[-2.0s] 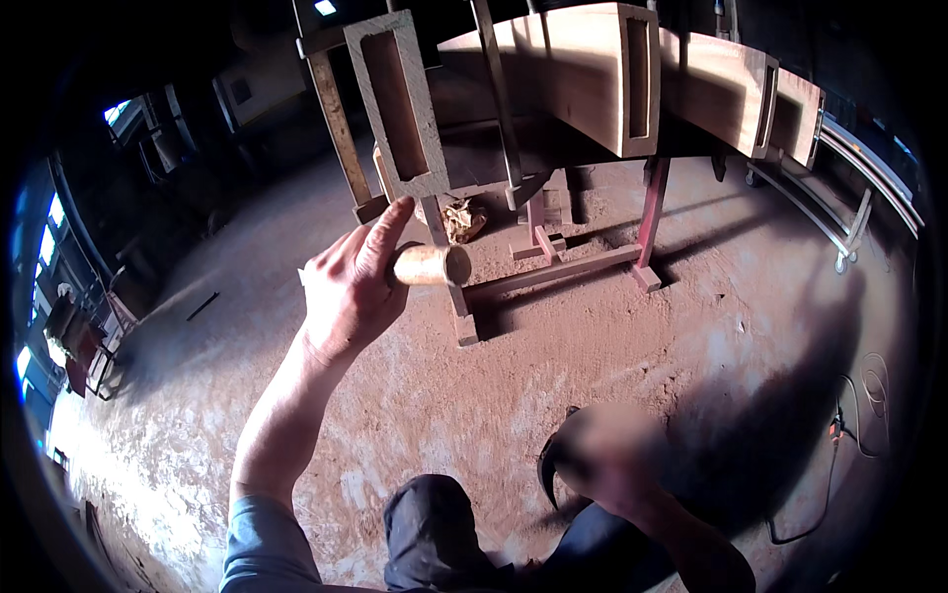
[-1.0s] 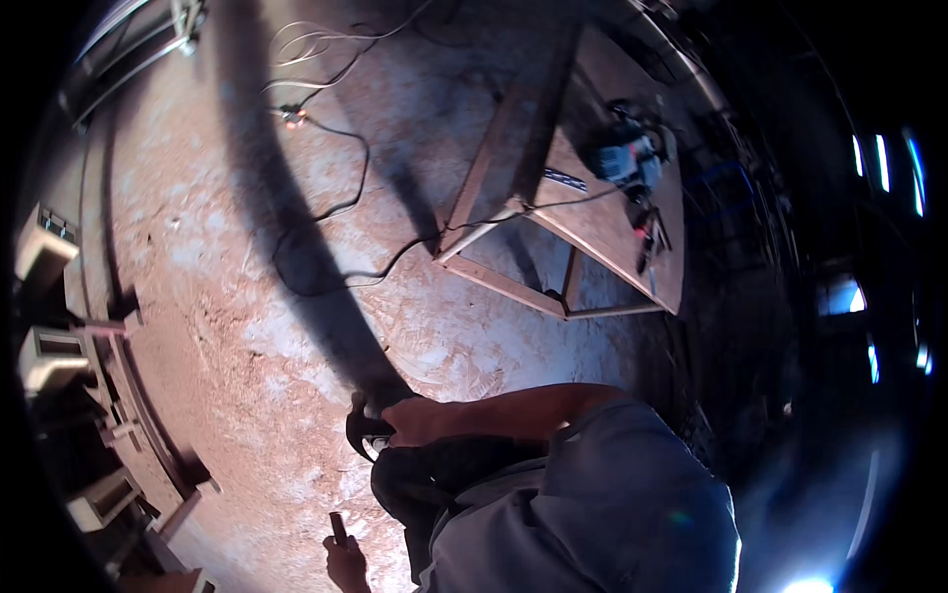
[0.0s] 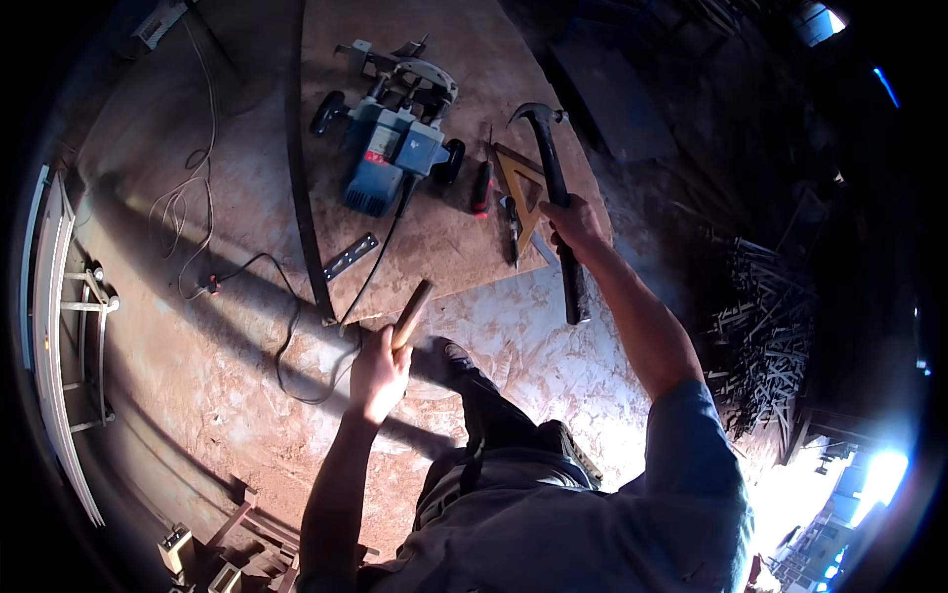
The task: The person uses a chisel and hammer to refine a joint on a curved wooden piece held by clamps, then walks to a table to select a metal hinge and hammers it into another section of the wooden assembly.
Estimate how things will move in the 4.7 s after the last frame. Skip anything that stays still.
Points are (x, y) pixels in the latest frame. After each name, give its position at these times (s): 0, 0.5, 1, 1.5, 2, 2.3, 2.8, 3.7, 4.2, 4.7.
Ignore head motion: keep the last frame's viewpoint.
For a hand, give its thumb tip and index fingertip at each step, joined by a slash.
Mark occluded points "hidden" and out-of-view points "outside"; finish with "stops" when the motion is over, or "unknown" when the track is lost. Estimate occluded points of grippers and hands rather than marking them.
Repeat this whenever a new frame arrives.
claw hammer with black handle: (560, 200) (558, 174) (562, 185) (562, 185) (562, 185) hidden hidden hidden hidden hidden
wood-handled chisel: (403, 329) (434, 229) (411, 235) (411, 235) (411, 235) hidden hidden hidden hidden hidden
left hand: (406, 347)/(392, 333) (434, 252)/(430, 231) (336, 453)/(332, 442) (250, 453)/(241, 437) (160, 318)/(158, 303) (169, 270)/(170, 267) (177, 110)/(180, 107) outside outside outside
right hand: (543, 207)/(553, 214) (563, 197)/(572, 179) (447, 317)/(451, 295) (288, 386)/(292, 364) (205, 238)/(215, 231) (208, 145)/(220, 139) (231, 66)/(242, 68) outside outside outside

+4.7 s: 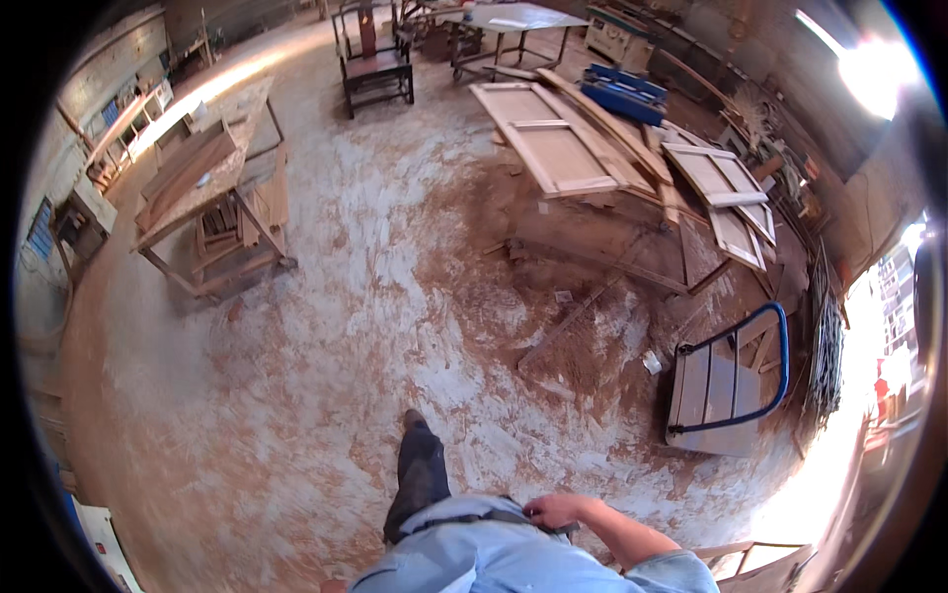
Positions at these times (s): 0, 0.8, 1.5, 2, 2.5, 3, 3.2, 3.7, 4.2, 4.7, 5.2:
wheeled table with grey plywood top: (515, 19) (515, 19) (515, 19) (515, 19) (497, 24) (504, 21) (507, 22) (523, 21) (528, 16) (533, 22) outside
left hand: (356, 560)/(357, 562) (309, 260)/(309, 266) (349, 100)/(348, 101) (413, 51)/(414, 51) (449, 25)/(452, 19) (465, 23)/(471, 20) (472, 22)/(479, 19) (495, 21)/(499, 19) (505, 15)/(510, 13) (460, 13)/(458, 17) (453, 8)/(454, 8)
right hand: (529, 522)/(523, 515) (417, 157)/(422, 161) (416, 79)/(422, 85) (452, 42)/(459, 46) (492, 36)/(487, 43) (506, 34)/(504, 38) (514, 33)/(512, 37) (537, 33)/(533, 38) (551, 37)/(546, 42) (550, 39)/(546, 41) (495, 11)/(496, 13)

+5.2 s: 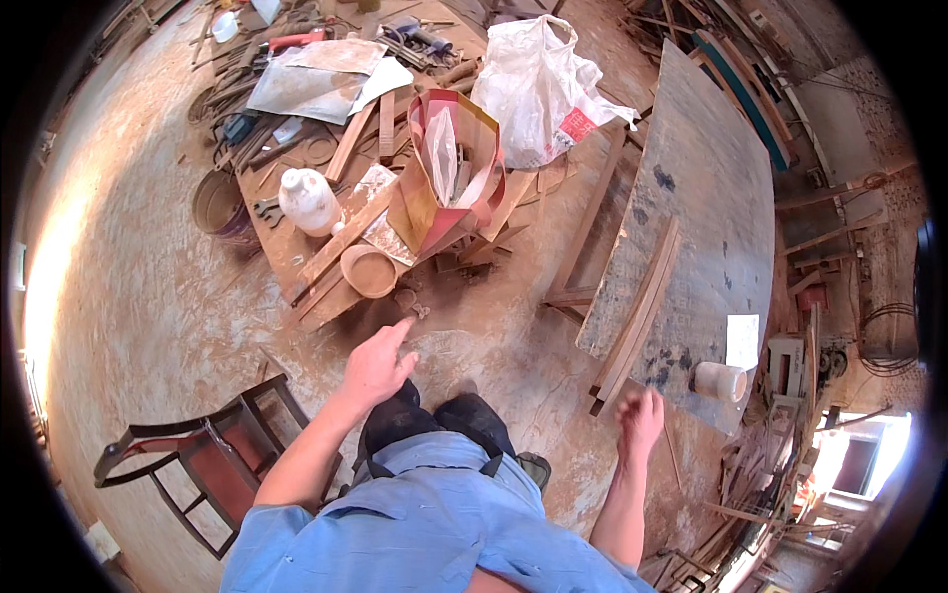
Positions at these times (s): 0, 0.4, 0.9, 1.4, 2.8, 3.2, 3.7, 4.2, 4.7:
bunch of metal hinge plates: hidden hidden hidden hidden (393, 267) (358, 308) (363, 301) (376, 250) (416, 238)
left hand: (413, 359)/(409, 321) (359, 365)/(348, 340) (382, 363)/(368, 342) (375, 380)/(360, 363) (402, 288)/(396, 281) (372, 326)/(364, 325) (375, 319)/(367, 315) (394, 268)/(403, 266) (438, 247)/(443, 254)
right hand: (647, 393)/(644, 389) (491, 167)/(486, 158) (449, 179)/(447, 180) (448, 196)/(433, 189) (483, 176)/(480, 181) (433, 211)/(430, 211) (442, 192)/(430, 196) (527, 162)/(504, 163) (490, 218)/(465, 210)

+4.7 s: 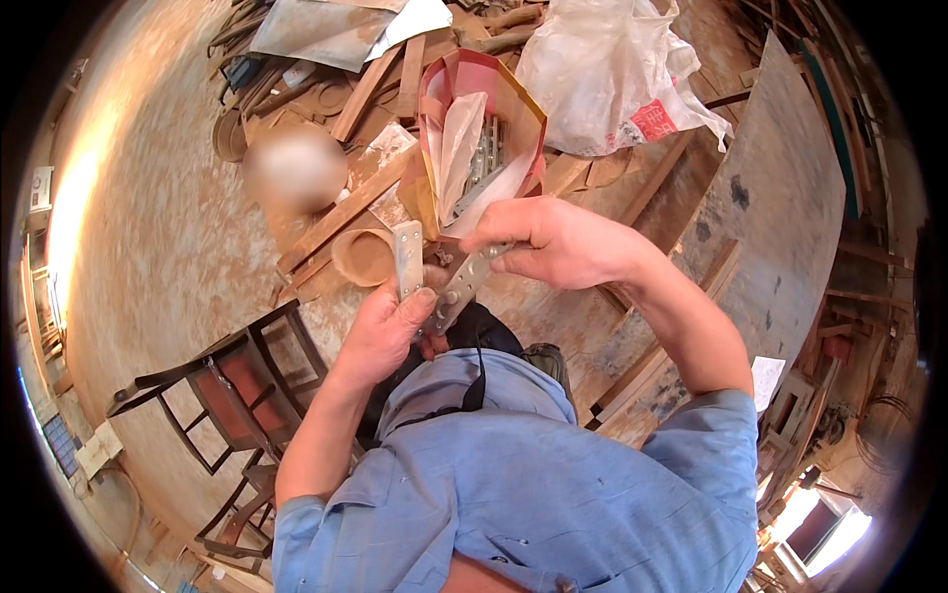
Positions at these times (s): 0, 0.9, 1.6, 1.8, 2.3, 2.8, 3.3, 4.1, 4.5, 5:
bunch of metal hinge plates: (409, 264) (380, 299) (350, 308) (353, 305) (358, 299) (359, 299) (372, 314) (379, 533) outside outside
flat metal hinge plate with holes: hidden hidden hidden hidden hidden hidden (517, 170) (374, 541) outside outside
left hand: (431, 288)/(442, 282) (390, 321)/(392, 302) (358, 323)/(364, 313) (362, 319)/(366, 310) (370, 315)/(371, 305) (371, 316)/(369, 305) (381, 331)/(384, 322) (409, 539)/(390, 522) outside outside
right hand: (502, 266)/(472, 248) (517, 149)/(508, 148) (446, 162)/(440, 156) (442, 162)/(437, 155) (433, 168)/(429, 158) (421, 163)/(418, 151) (564, 140)/(549, 143) (368, 538)/(346, 531) outside outside

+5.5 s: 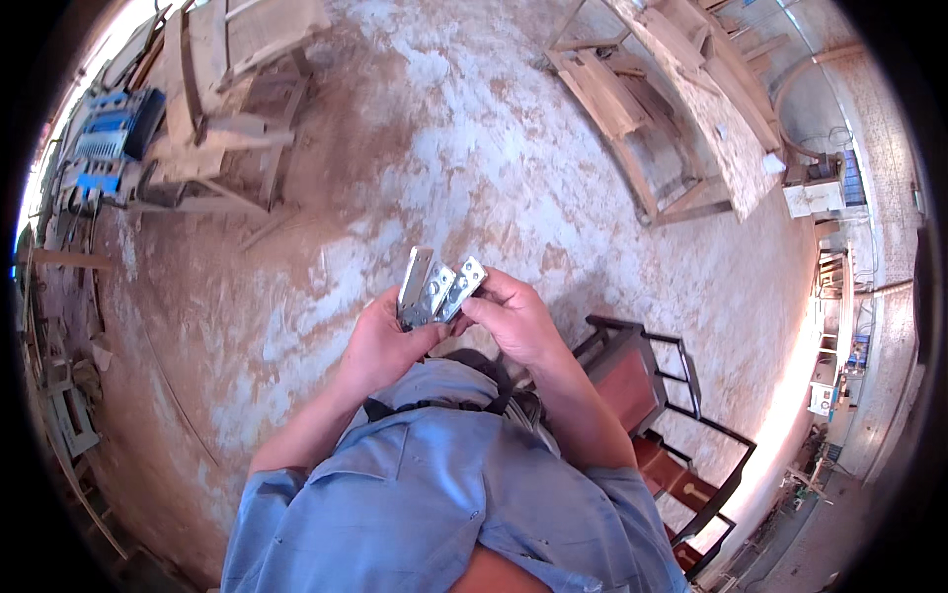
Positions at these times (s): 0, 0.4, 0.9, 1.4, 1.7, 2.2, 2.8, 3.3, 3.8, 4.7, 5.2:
bunch of metal hinge plates: (424, 291) (447, 52) outside outside outside outside outside hidden hidden hidden hidden
flat metal hinge plate with holes: (461, 289) (475, 53) outside outside outside outside outside hidden hidden hidden hidden
left hand: (446, 333)/(438, 308) (452, 67)/(449, 61) outside outside outside outside outside unknown
right hand: (463, 299)/(449, 282) (473, 55)/(465, 51) outside outside outside outside outside unknown

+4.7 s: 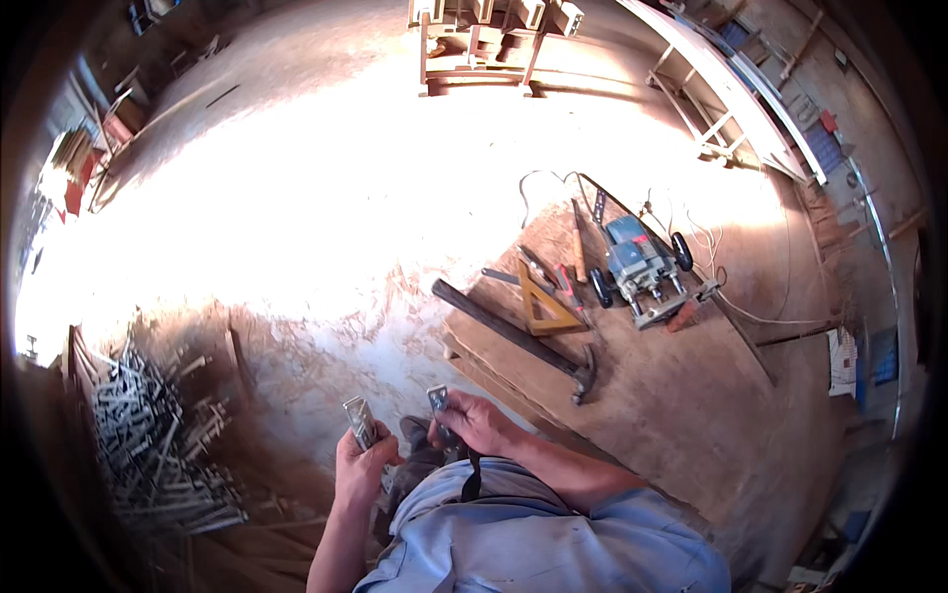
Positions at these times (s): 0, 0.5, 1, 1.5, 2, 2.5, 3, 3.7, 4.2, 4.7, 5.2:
claw hammer with black handle: (515, 337) (515, 337) (528, 390) (522, 386) (503, 393) (561, 277) (569, 130) (583, 97) (554, 68) (538, 47) (521, 45)
bunch of metal hinge plates: (361, 423) (340, 246) (338, 104) (359, 66) (418, 31) (495, 7) (524, 11) stops
flat metal hinge plate with holes: (440, 406) (362, 275) (367, 129) (381, 90) (432, 48) (503, 15) (530, 17) stops
left hand: (394, 438)/(391, 435) (362, 258)/(361, 264) (356, 114)/(356, 115) (372, 76)/(372, 79) (428, 38)/(426, 39) (498, 11)/(496, 7) (525, 14)/(524, 9) stops
right hand: (437, 410)/(436, 421) (368, 285)/(366, 291) (512, 396)/(525, 402) (516, 362)/(521, 372) (532, 376)/(529, 395) (590, 266)/(575, 276) (593, 128)/(588, 133) (574, 94)/(582, 100) (550, 71)/(557, 74) (531, 54)/(539, 52) (507, 44)/(511, 48)

